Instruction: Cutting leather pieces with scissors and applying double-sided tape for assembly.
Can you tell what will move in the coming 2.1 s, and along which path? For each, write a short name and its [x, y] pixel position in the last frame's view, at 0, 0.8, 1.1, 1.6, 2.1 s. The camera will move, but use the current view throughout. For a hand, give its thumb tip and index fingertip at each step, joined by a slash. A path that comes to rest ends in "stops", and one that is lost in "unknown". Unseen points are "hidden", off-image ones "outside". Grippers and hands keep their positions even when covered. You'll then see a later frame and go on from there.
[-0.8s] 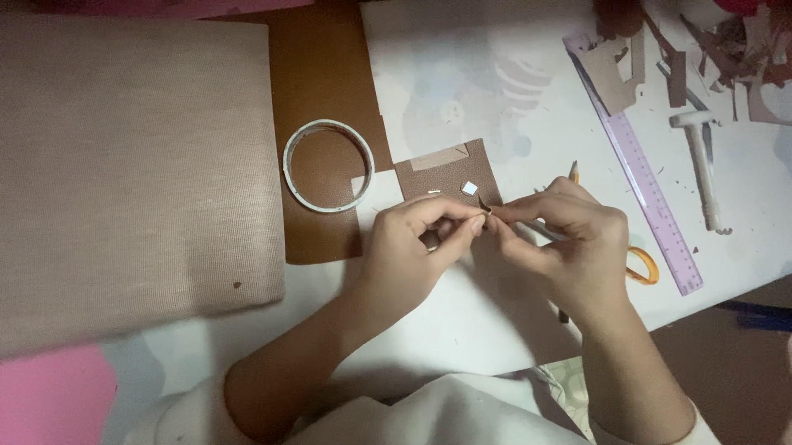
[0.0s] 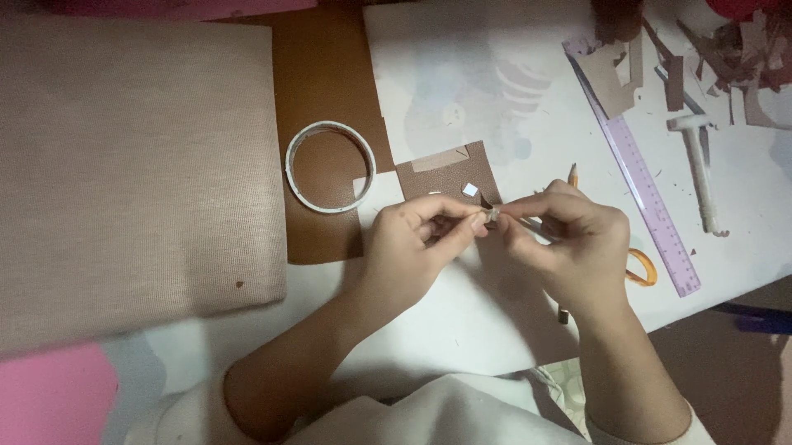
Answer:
small tan leather strip: [486, 208] [496, 208] [490, 209] [493, 214] [496, 227]
small white tape backing scrap: [493, 216] [565, 165] [596, 143] stops
left hand: [476, 233]/[480, 218] [469, 221]/[477, 211] [474, 213]/[474, 210] [473, 212]/[477, 212] [477, 222]/[470, 231]
right hand: [497, 223]/[507, 211] [584, 178]/[624, 154] [514, 215]/[502, 217] [515, 223]/[505, 225] [528, 228]/[517, 227]

